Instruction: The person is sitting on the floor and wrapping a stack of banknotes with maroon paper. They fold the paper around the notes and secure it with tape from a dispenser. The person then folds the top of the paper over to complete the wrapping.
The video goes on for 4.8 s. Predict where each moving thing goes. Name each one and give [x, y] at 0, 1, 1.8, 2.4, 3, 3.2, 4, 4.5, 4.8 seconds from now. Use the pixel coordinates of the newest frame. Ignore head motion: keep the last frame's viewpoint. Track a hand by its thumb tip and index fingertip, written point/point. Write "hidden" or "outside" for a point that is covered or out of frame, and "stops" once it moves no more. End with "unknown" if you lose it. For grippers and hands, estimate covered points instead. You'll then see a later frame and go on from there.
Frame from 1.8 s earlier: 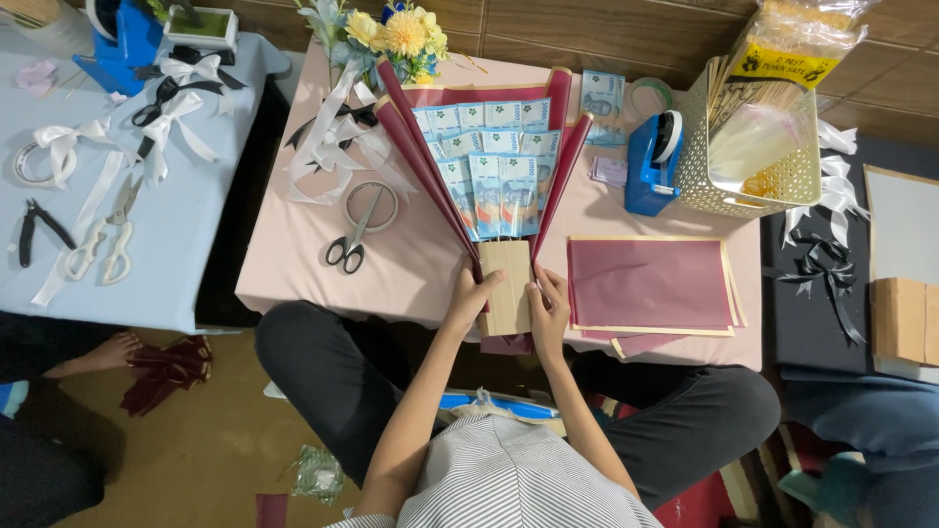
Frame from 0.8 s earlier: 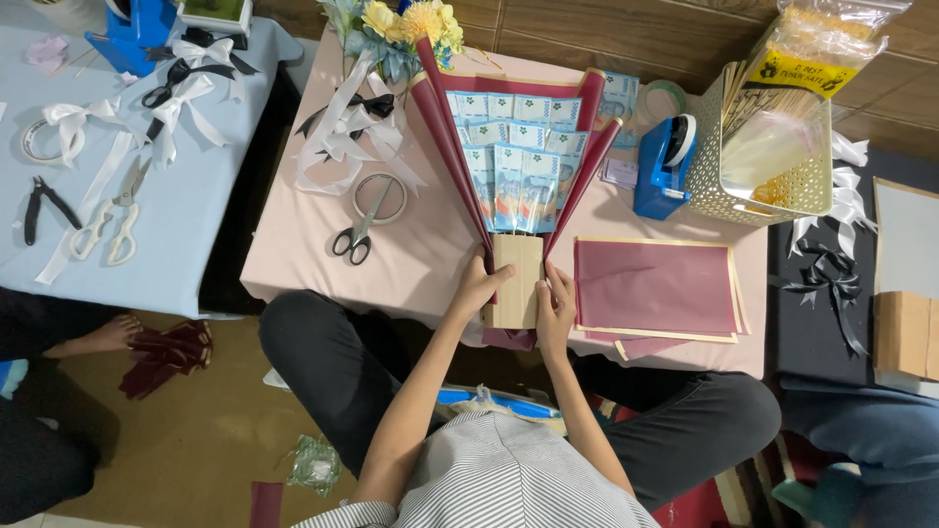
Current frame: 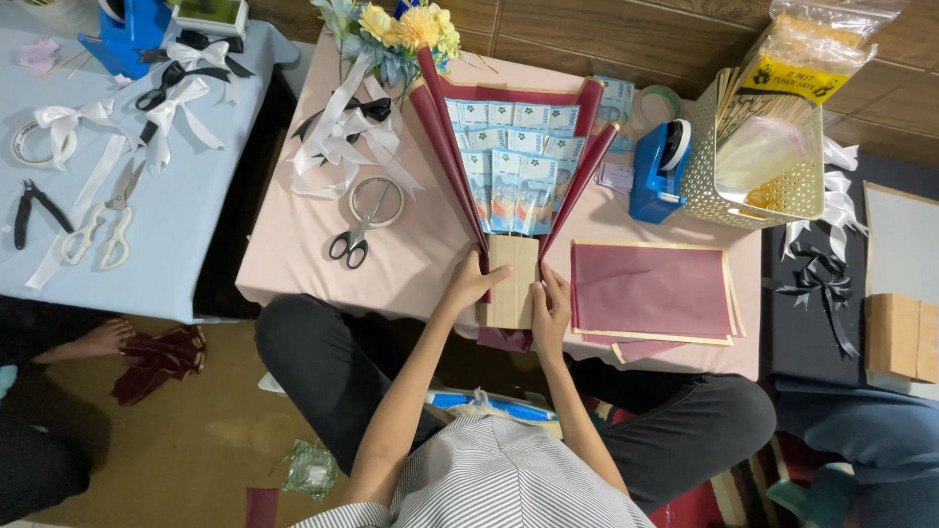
left hand: [516, 268]/[489, 249] [518, 266]/[494, 254] [504, 256]/[486, 239] [507, 255]/[483, 235] [507, 257]/[479, 238] [507, 258]/[479, 236] [497, 261]/[475, 240] stops
right hand: [539, 283]/[546, 261] [547, 274]/[552, 259] [549, 257]/[572, 229] [547, 269]/[579, 238] [548, 262]/[572, 233] [543, 262]/[566, 236] [534, 277]/[553, 254] [539, 278]/[549, 254] [535, 276]/[538, 260]

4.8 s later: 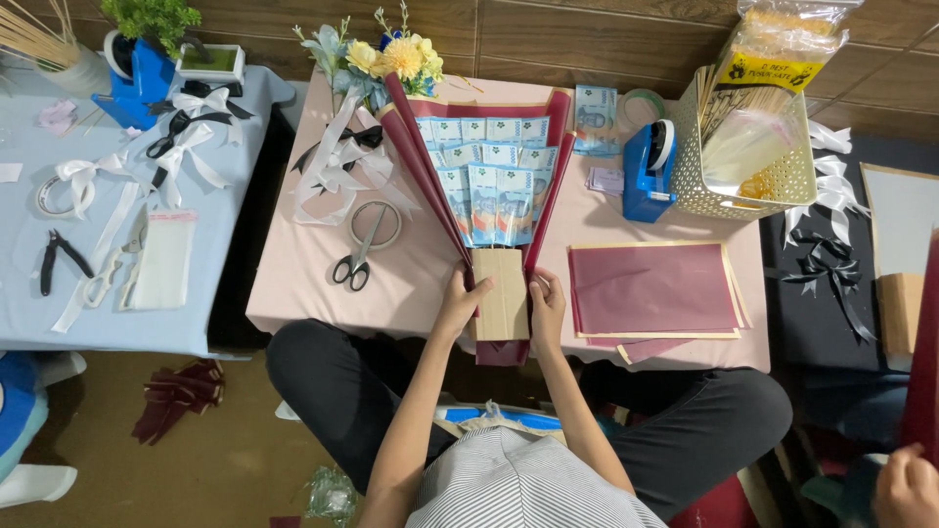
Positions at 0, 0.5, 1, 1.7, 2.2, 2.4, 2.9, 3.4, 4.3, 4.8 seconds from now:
banknote bouquet in maroon wrapping paper: [493, 205] [493, 208] [492, 206] [493, 209] [497, 208] [498, 207] [503, 206] [481, 190] [472, 199] [474, 202]
left hand: [493, 276]/[475, 260] [492, 277]/[476, 266] [492, 279]/[475, 266] [492, 281]/[473, 267] [497, 281]/[470, 263] [495, 279]/[470, 260] [503, 276]/[486, 260] [494, 277]/[466, 260] [493, 275]/[470, 252] [485, 276]/[455, 247]
right hand: [535, 284]/[536, 267] [533, 285]/[534, 268] [531, 284]/[531, 266] [527, 286]/[531, 267] [525, 290]/[534, 270] [525, 289]/[532, 268] [526, 286]/[537, 262] [521, 283]/[526, 257] [516, 282]/[519, 254] [517, 282]/[518, 257]

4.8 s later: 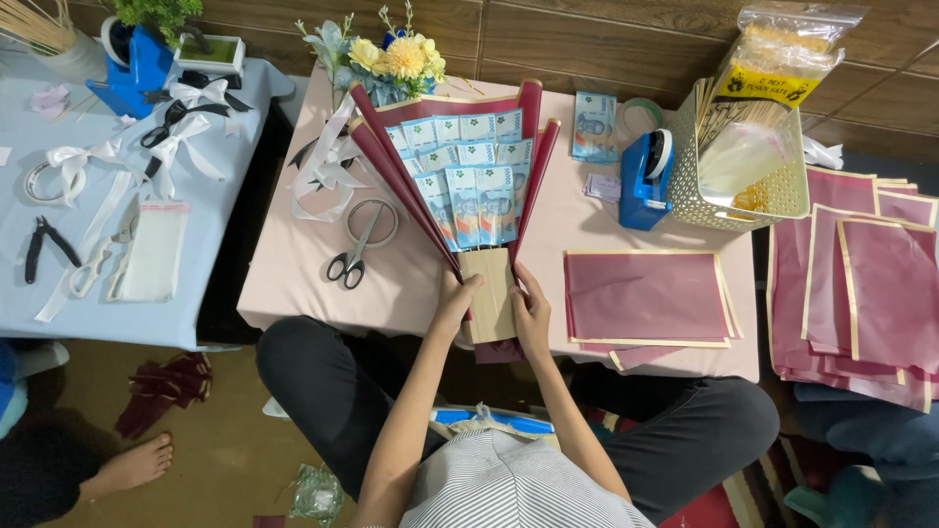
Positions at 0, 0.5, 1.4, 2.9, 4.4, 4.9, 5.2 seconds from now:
left hand: [482, 278]/[453, 248] [483, 278]/[452, 242] [493, 276]/[476, 255] [490, 282]/[505, 273] [488, 285]/[505, 272] [491, 286]/[516, 273] [493, 289]/[509, 278]
right hand: [514, 285]/[515, 260] [515, 284]/[514, 260] [516, 291]/[514, 268] [532, 292]/[505, 267] [535, 286]/[504, 265] [536, 279]/[507, 263] [535, 287]/[508, 267]

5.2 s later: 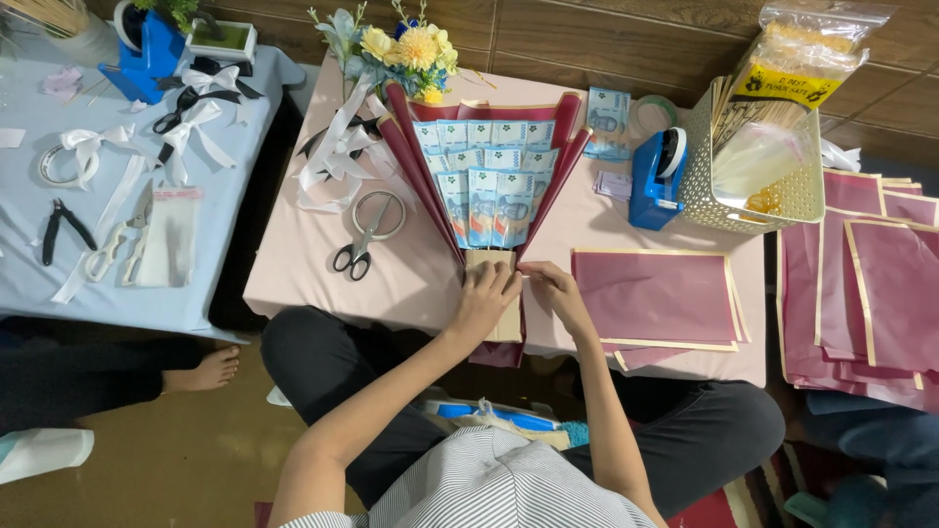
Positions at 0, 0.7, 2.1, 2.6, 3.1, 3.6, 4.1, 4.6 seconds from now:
banknote bouquet in maroon wrapping paper: [491, 208] [490, 209] [471, 203] [467, 203] [480, 206] [486, 209] [499, 210] [503, 209]
left hand: [501, 286]/[518, 276] [506, 287]/[514, 277] [477, 285]/[506, 270] [479, 285]/[506, 269] [488, 287]/[516, 274] [469, 282]/[452, 250] [505, 284]/[459, 254] [505, 283]/[463, 254]
right hand: [544, 286]/[518, 265] [531, 292]/[515, 264] [520, 289]/[520, 260] [511, 287]/[510, 255] [525, 290]/[522, 263] [529, 251]/[538, 229] [547, 253]/[548, 242] [551, 267]/[564, 245]

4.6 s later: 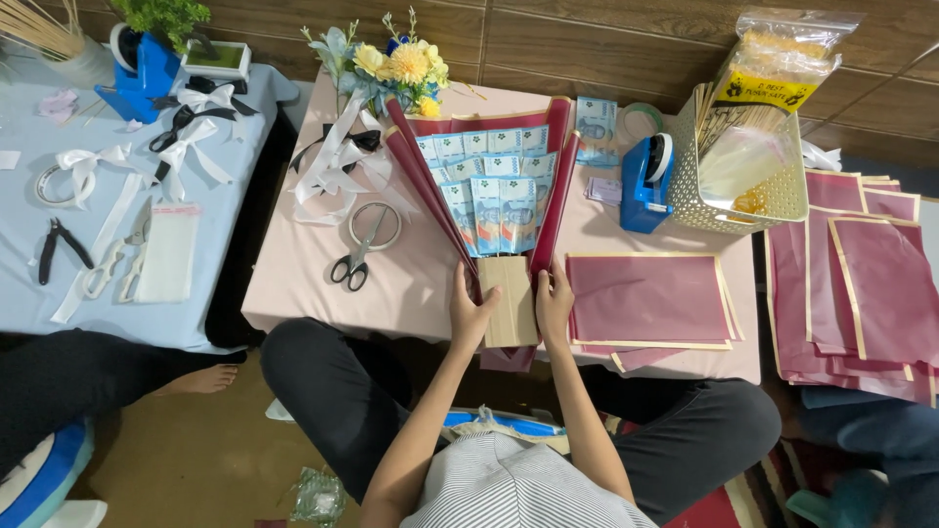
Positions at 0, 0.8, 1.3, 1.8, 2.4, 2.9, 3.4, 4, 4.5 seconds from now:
right hand: [544, 270]/[556, 248] [542, 276]/[554, 252] [539, 280]/[552, 257] [536, 281]/[542, 267] [542, 282]/[546, 266] [541, 284]/[546, 266] [539, 283]/[542, 271] [533, 287]/[537, 275] [530, 288]/[536, 275]

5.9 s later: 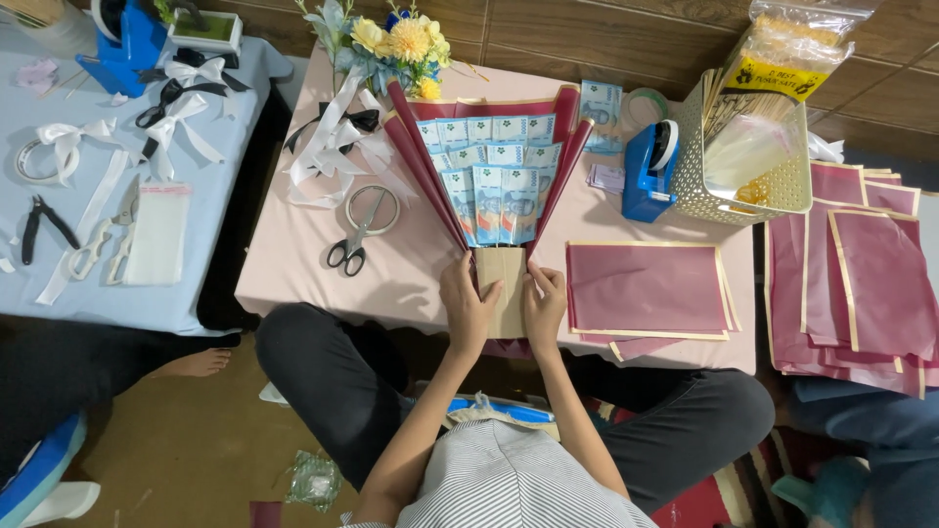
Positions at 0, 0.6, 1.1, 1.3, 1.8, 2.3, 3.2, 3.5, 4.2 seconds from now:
banknote bouquet in maroon wrapping paper: [496, 205] [497, 203] [495, 202] [496, 204] [490, 201] [479, 197] stops
left hand: [500, 279]/[469, 249] [509, 278]/[534, 268] [511, 277]/[536, 266] [516, 269]/[536, 263] [510, 270]/[531, 264] [499, 268]/[524, 261] [504, 267]/[524, 259] stops
right hand: [527, 275]/[532, 260] [528, 276]/[532, 258] [536, 279]/[533, 256] [540, 275]/[532, 256] [535, 267]/[529, 253] [529, 263]/[526, 250] [523, 254]/[521, 238] stops

